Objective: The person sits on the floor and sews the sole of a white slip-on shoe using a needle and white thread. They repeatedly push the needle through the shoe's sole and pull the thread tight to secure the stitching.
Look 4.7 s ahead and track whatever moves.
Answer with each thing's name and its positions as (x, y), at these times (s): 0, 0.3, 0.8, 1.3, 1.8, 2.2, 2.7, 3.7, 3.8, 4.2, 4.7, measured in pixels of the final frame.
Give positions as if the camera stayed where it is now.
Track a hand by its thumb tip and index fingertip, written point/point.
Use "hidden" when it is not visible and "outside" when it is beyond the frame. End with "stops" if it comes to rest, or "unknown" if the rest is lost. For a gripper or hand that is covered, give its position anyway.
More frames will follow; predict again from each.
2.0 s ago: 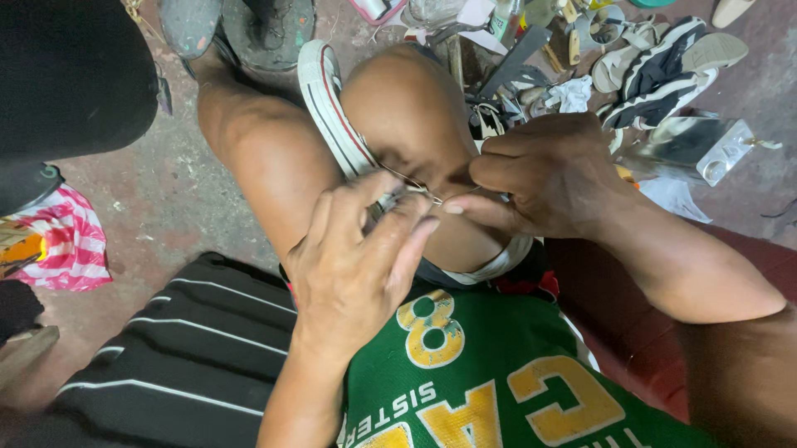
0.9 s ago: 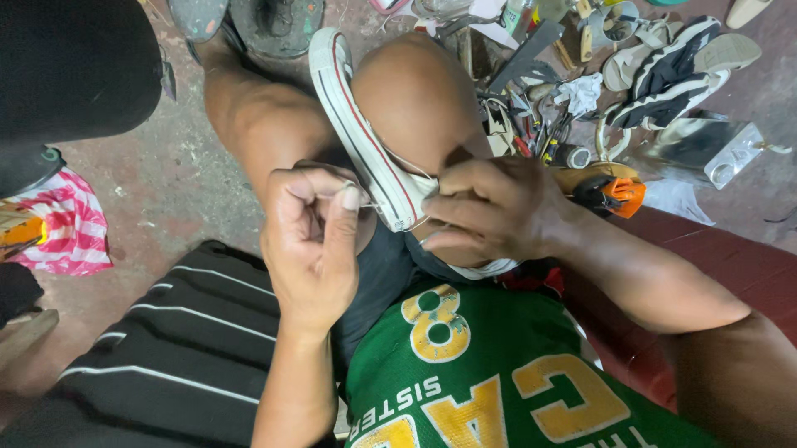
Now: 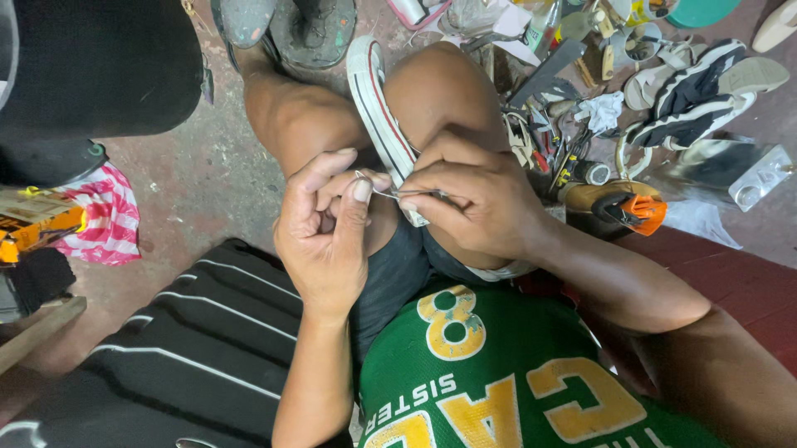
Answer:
white canvas shoe: (385, 124) (384, 127) (385, 126) (389, 121) (393, 121) (394, 134) (381, 137) (388, 142) (384, 140) (382, 134) (389, 131)
wooden-handled sewing awl: (442, 195) (447, 184) (450, 174) (455, 176) (457, 165) (502, 194) (452, 225) (529, 106) (512, 129) (449, 214) (451, 198)
white thread: (381, 192) (383, 192) (379, 175) (385, 169) (394, 176) (372, 199) (355, 181) (452, 136) (462, 121) (325, 128) (343, 130)
left hand: (363, 184)/(347, 159) (359, 183)/(343, 155) (334, 181)/(332, 152) (401, 185)/(395, 186) (390, 190)/(386, 188) (332, 211)/(319, 170) (322, 207)/(305, 149) (445, 246)/(363, 151) (445, 243)/(362, 146) (434, 238)/(359, 148) (395, 205)/(384, 187)
right hand: (412, 210)/(411, 185) (413, 202)/(412, 188) (419, 196)/(414, 189) (418, 195)/(418, 188) (427, 187)/(433, 184) (460, 213)/(457, 190) (437, 216)/(448, 202) (496, 92)/(504, 93) (557, 38)/(559, 32) (445, 220)/(431, 181) (407, 229)/(414, 169)

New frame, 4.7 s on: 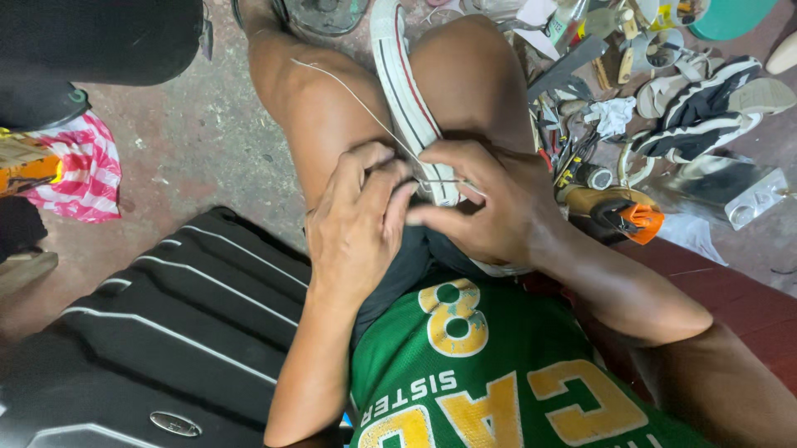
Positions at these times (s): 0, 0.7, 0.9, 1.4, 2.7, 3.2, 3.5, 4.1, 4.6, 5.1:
white canvas shoe: (410, 109) (406, 105) (407, 104) (411, 104) (411, 112) (408, 131) (412, 129) (399, 116) stops
wooden-handled sewing awl: (468, 187) (484, 164) (487, 163) (483, 166) (491, 201) (470, 198) (457, 196) (432, 192) (443, 190) (427, 195)
white thread: (361, 103) (368, 95) (373, 97) (401, 195) (420, 224) (418, 234) (441, 228) (442, 229) (434, 228) (435, 222)
left hand: (408, 189)/(399, 170) (419, 181)/(409, 170) (415, 181)/(403, 170) (379, 196)/(376, 191) (449, 218)/(412, 232) (447, 224)/(409, 237) (455, 240)/(433, 236) (439, 250)/(434, 240) (437, 246)/(432, 237) (433, 241)/(432, 238)
right hand: (418, 216)/(433, 153) (434, 202)/(447, 147) (433, 201)/(447, 145) (427, 203)/(442, 150) (443, 222)/(455, 179) (481, 270)/(477, 155) (467, 192)/(491, 172) (440, 195)/(454, 184) (453, 194)/(419, 179) (446, 198)/(435, 188)

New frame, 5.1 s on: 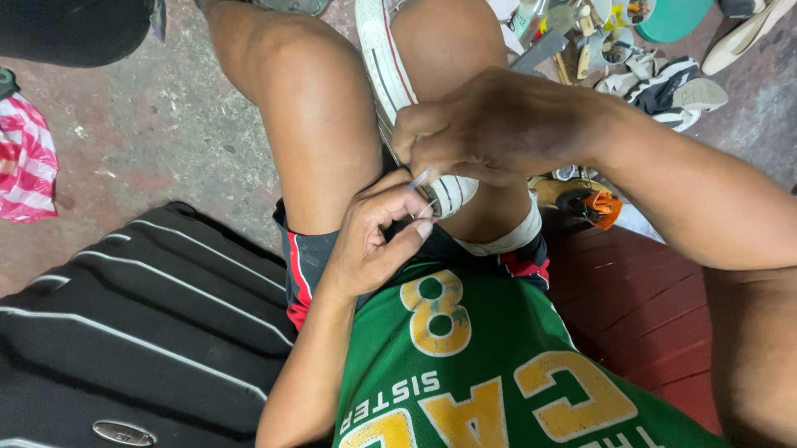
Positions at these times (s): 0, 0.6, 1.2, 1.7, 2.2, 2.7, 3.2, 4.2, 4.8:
white canvas shoe: (394, 97) (404, 121) (404, 115) (404, 120) (406, 104) (402, 113) (399, 115) (406, 105) (406, 94)
wooden-handled sewing awl: (423, 178) hidden hidden (547, 159) (498, 146) (506, 152) (501, 173) (477, 188) (487, 172)
white thread: (430, 208) (490, 201) (476, 203) (484, 185) (412, 194) (412, 199) (343, 160) (402, 152) (406, 139)
left hand: (426, 228)/(426, 225) (427, 214)/(401, 227) (398, 182)/(391, 191) (420, 223)/(397, 201) (447, 205)/(375, 206) (441, 206)/(376, 207) (452, 231)/(410, 197) (449, 212)/(414, 190) (460, 195)/(422, 171)
right hand: (442, 182)/(432, 171) (532, 215)/(541, 201) (501, 204)/(503, 198) (516, 178)/(511, 181) (483, 155)/(489, 175) (471, 161)/(481, 177) (508, 153)/(483, 172) (508, 211)/(474, 181) (514, 225)/(487, 186)

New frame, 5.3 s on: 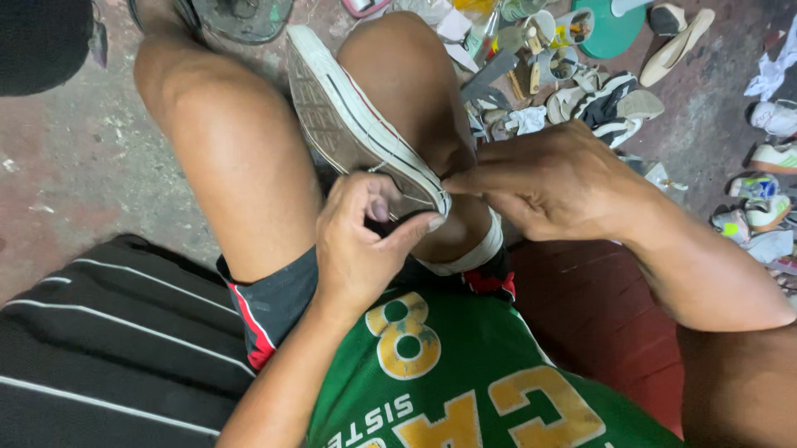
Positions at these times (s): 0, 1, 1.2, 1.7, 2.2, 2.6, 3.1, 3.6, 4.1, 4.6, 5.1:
white canvas shoe: (361, 124) (388, 116) (388, 115) (379, 128) (374, 143) (374, 148) (379, 165) (371, 155) (369, 162) (361, 153) (371, 150)
wooden-handled sewing awl: (463, 182) (512, 167) (506, 171) (484, 184) (486, 178) (492, 186) (462, 199) (428, 213) (430, 207) (444, 197) (472, 197)
white thread: (405, 197) (434, 190) (431, 191) (414, 191) (411, 197) (419, 219) (397, 226) (401, 225) (401, 226) (389, 216) (430, 192)
left hand: (437, 213)/(391, 194) (464, 215)/(413, 179) (463, 217)/(411, 178) (458, 212)/(403, 170) (365, 222)/(320, 148) (386, 238)/(366, 216) (359, 219)/(376, 220) (393, 230)/(388, 222) (388, 229)/(374, 214) (421, 230)/(368, 190) (436, 228)/(415, 196)
right hand: (494, 188)/(459, 181) (483, 185)/(470, 184) (478, 188)/(468, 186) (466, 195)/(461, 189) (472, 189)/(470, 190) (474, 198)/(468, 196) (455, 221)/(443, 209) (448, 216)/(439, 210) (436, 218)/(456, 201) (458, 191)/(492, 178) (457, 205)/(506, 188)

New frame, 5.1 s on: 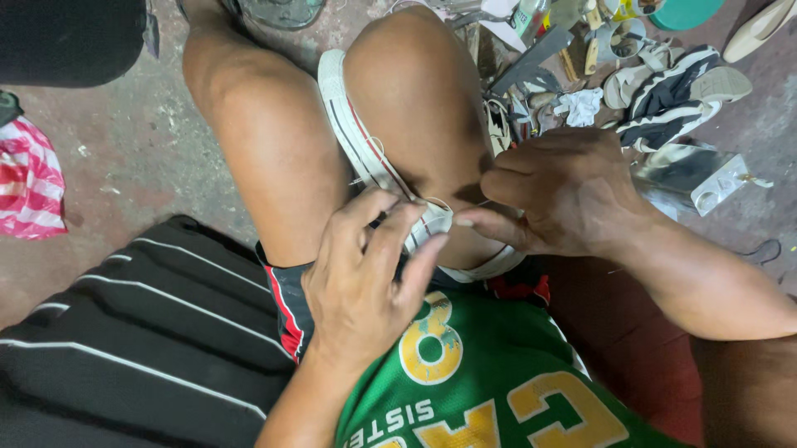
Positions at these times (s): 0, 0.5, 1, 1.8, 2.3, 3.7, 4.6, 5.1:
white canvas shoe: (367, 156) (370, 168) (379, 178) (377, 174) (368, 166) (380, 156) (373, 152) (381, 166)
wooden-handled sewing awl: (479, 204) (384, 198) hidden hidden (446, 237) (453, 211) (427, 223) (420, 221)
white thread: (430, 202) (367, 244) (369, 259) (454, 162) hidden (380, 245) (325, 223) (282, 225)
left hand: (436, 239)/(411, 208) (337, 251)/(331, 223) (357, 251)/(357, 208) (437, 268)/(357, 152) (386, 261)/(349, 195) (352, 253)/(341, 259) (273, 240)/(231, 222) (391, 240)/(367, 245)
right hand: (463, 213)/(518, 197) (409, 183)/(373, 157) (523, 171)/(527, 165) (534, 92)/(542, 74) (449, 250)/(427, 213) (414, 242)/(417, 196) (395, 240)/(392, 202) (449, 224)/(417, 183)

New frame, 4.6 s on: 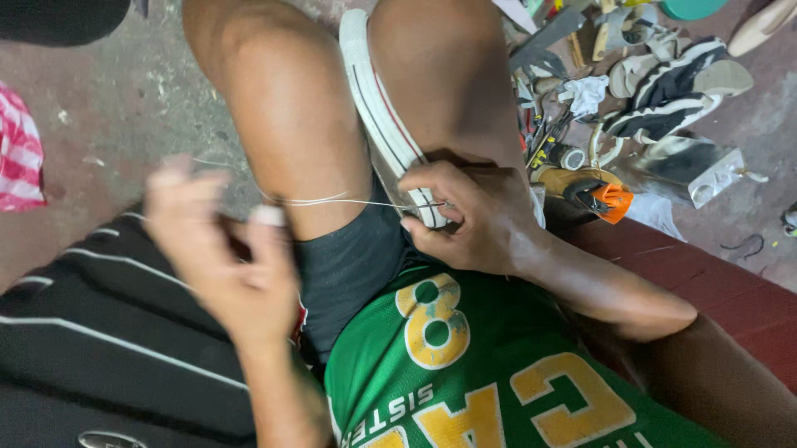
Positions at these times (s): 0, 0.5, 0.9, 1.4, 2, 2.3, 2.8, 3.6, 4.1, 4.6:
white canvas shoe: (390, 127) (398, 143) (387, 134) (389, 128) (396, 128) (396, 133) (391, 127) (400, 134) (397, 123) (391, 120)
wooden-handled sewing awl: (442, 204) (436, 202) (430, 200) (482, 185) (455, 159) (476, 139) (533, 129) (508, 117) (458, 198) (453, 192)
white thread: (336, 200) (292, 200) (291, 196) (378, 211) (382, 218) (384, 219) (349, 160) (420, 198) (479, 127) (477, 124)
left hand: (281, 215)/(238, 193) (405, 220)/(379, 225) (397, 210)/(375, 224) (359, 222)/(362, 229) (421, 220)/(373, 218) (425, 227)/(365, 226) (447, 214)/(397, 196) (453, 225)/(398, 198) (449, 230)/(411, 194) (449, 228)/(409, 195)
right hand: (407, 221)/(408, 181) (466, 205)/(437, 160) (436, 203)/(433, 194) (465, 202)/(472, 201) (451, 185)/(460, 198) (448, 165)/(462, 179) (522, 129)/(524, 151) (496, 129)/(496, 146) (501, 205)/(470, 184) (493, 201)/(462, 183)

